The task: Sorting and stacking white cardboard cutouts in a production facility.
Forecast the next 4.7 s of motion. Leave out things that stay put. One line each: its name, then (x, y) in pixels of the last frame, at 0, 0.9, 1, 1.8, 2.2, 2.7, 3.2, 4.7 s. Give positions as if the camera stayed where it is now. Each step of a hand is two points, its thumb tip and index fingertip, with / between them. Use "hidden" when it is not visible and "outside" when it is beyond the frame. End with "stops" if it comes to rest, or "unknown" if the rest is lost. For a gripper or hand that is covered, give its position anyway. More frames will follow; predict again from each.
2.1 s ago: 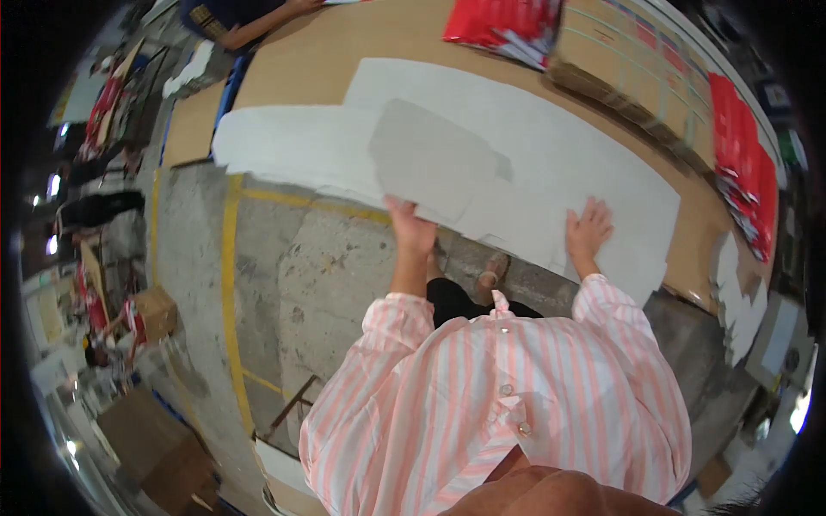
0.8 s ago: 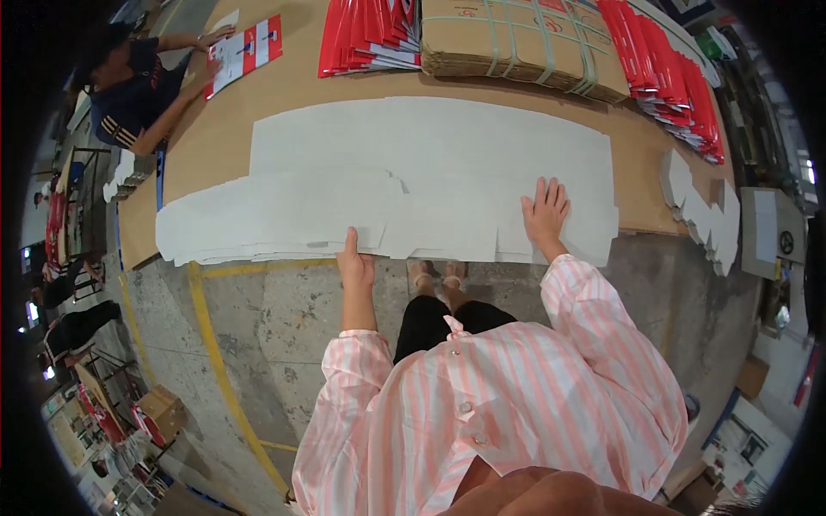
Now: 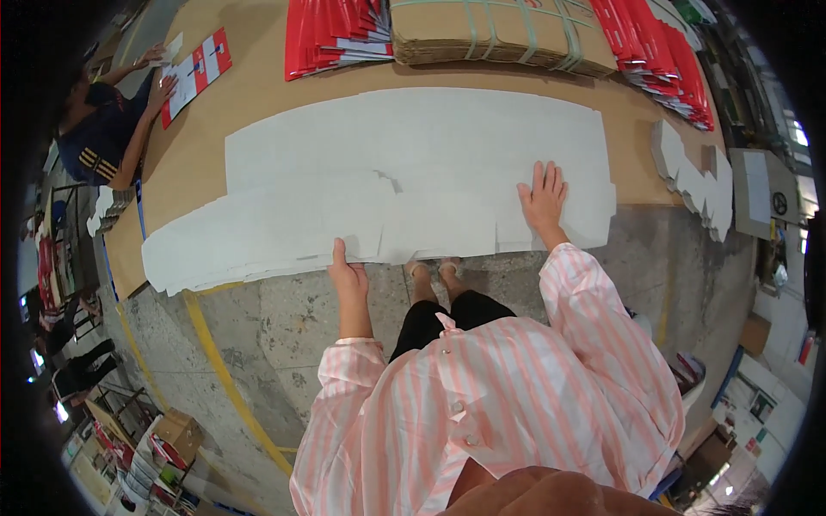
stack of white cardboard cutouts: (441, 177) (441, 177) (441, 177) (441, 177) (441, 177) (441, 177) (441, 177) (408, 189)
left hand: (343, 241)/(341, 234) (362, 243)/(352, 241) (359, 243)/(350, 240) (346, 237)/(344, 235) (351, 237)/(352, 235) (360, 239)/(355, 236) (359, 235)/(364, 236) (363, 237)/(369, 233)

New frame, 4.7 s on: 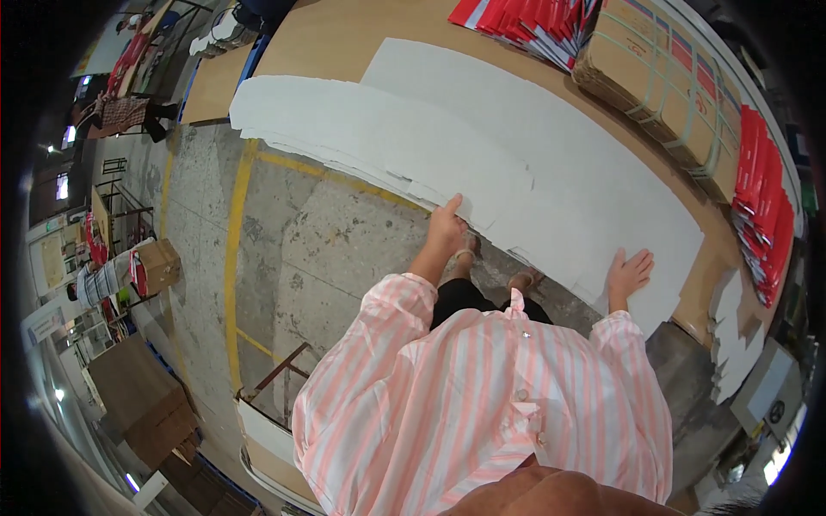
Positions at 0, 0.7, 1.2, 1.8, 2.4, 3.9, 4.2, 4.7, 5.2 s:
stack of white cardboard cutouts: (536, 181) (559, 201) (586, 222) (576, 220) (562, 191) (530, 169) (520, 181) (501, 185) (501, 191)
left hand: (456, 195)/(460, 196) (456, 187)/(457, 171) (608, 169)/(614, 159) (659, 165)/(663, 159) (644, 152)/(653, 145) (560, 89)/(571, 87) (503, 112)/(509, 117) (488, 129)/(496, 133) (488, 125)/(500, 133)

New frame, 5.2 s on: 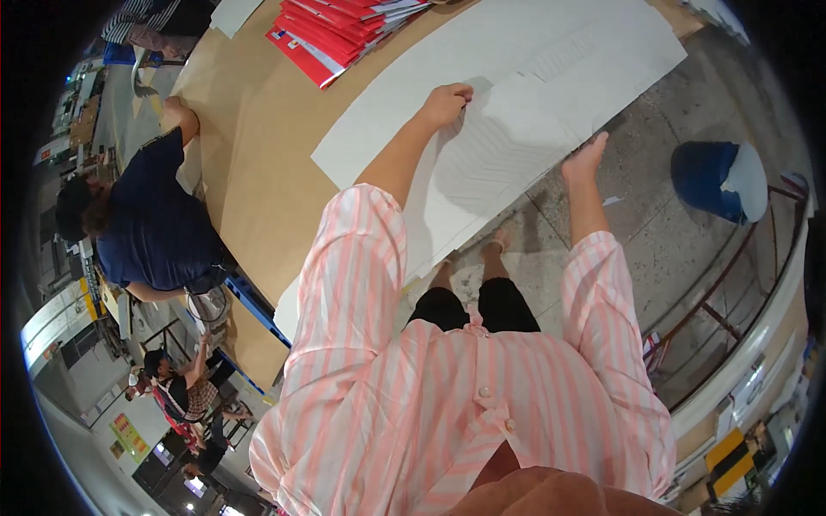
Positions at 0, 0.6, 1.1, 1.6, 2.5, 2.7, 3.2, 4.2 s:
stack of white cardboard cutouts: (516, 129) (502, 144) (483, 151) stops
left hand: (459, 101)/(470, 96) (436, 135)/(443, 130) (408, 154)/(418, 147) (407, 164)/(417, 155) (412, 172)/(414, 159) (417, 155)/(419, 148) (419, 161)/(417, 157) (416, 161)/(415, 158)
right hand: (606, 136)/(586, 124) (575, 171)/(549, 158) (563, 193)/(545, 188) (536, 190)/(511, 175) (500, 216)/(522, 192) (488, 196)/(505, 170) stops

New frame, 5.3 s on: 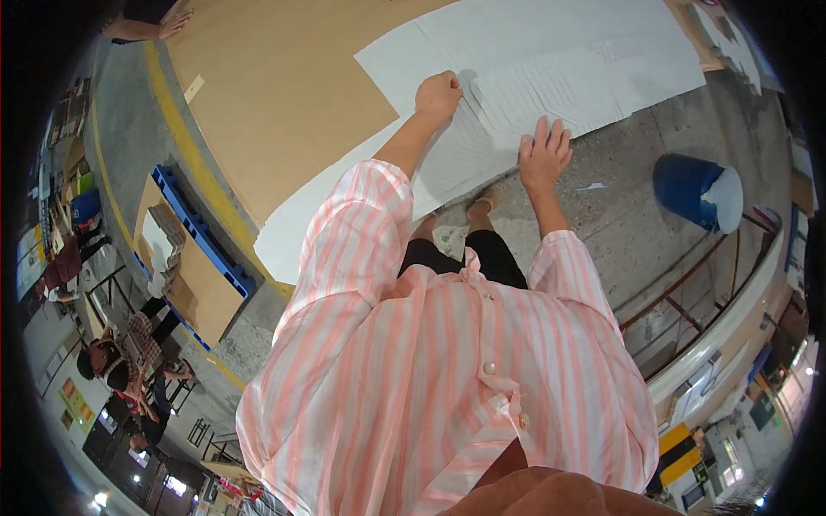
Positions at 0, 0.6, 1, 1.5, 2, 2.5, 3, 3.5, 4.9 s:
stack of white cardboard cutouts: (523, 101) (500, 116) (495, 121) (473, 135) (439, 150) (422, 163) (406, 173) (394, 179) (430, 155)
left hand: (459, 92)/(454, 91) (421, 105)/(424, 102) (431, 100)/(436, 96) (393, 127)/(403, 122) (328, 166)/(335, 161) (312, 176)/(318, 172) (303, 188)/(310, 186) (294, 196)/(304, 190) (367, 142)/(373, 135)

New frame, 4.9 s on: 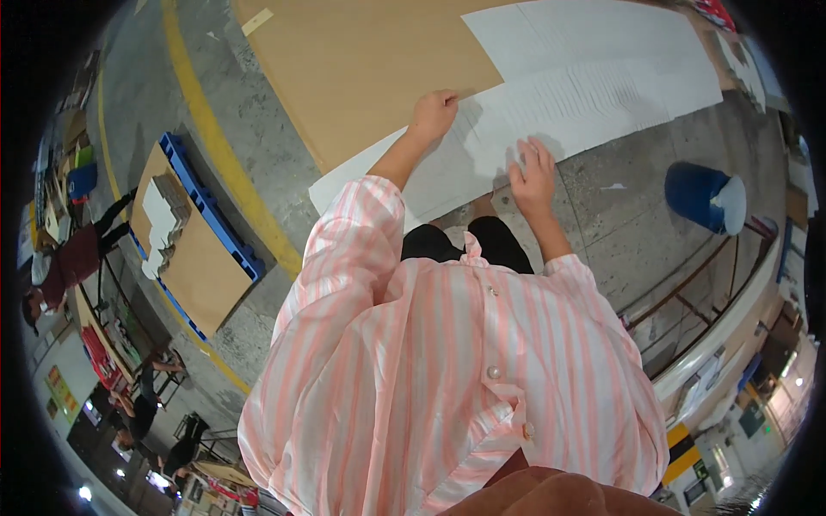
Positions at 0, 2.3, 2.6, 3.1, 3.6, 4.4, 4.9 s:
stack of white cardboard cutouts: (523, 125) (523, 125) (521, 129) (521, 128) (527, 126) (511, 132) (486, 143)
left hand: (455, 103)/(459, 99) (449, 111)/(450, 111) (456, 114)/(452, 111) (457, 103)/(453, 98) (476, 101)/(470, 99) (437, 102)/(439, 101) (370, 141)/(383, 135)
right hand: (513, 165)/(520, 147) (530, 159)/(544, 137) (534, 149)/(553, 126) (536, 149)/(554, 127) (533, 149)/(552, 128) (530, 159)/(542, 138) (463, 229)/(467, 223)

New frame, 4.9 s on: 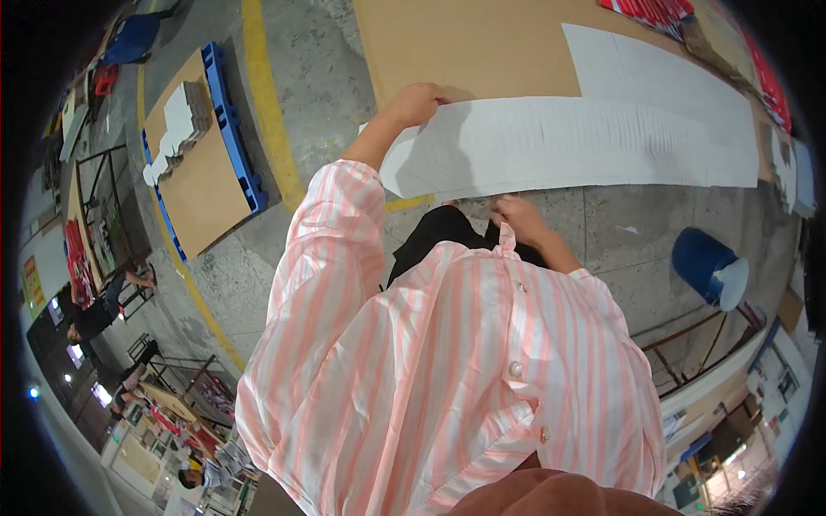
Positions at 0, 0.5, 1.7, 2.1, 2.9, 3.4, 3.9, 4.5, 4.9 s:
left hand: (432, 102)/(445, 102) (414, 110)/(429, 107) (445, 112)/(443, 113) (448, 115)/(445, 114) (416, 110)/(423, 109) (414, 111)/(423, 107) (432, 105)/(428, 108) (447, 113)/(438, 108) (452, 112)/(445, 106)
right hand: (494, 216)/(498, 213) (472, 230)/(475, 225) (507, 193)/(505, 183) (556, 168)/(574, 149) (479, 216)/(479, 211) (485, 227)/(484, 215) (501, 208)/(501, 197) (550, 169)/(568, 148) unknown

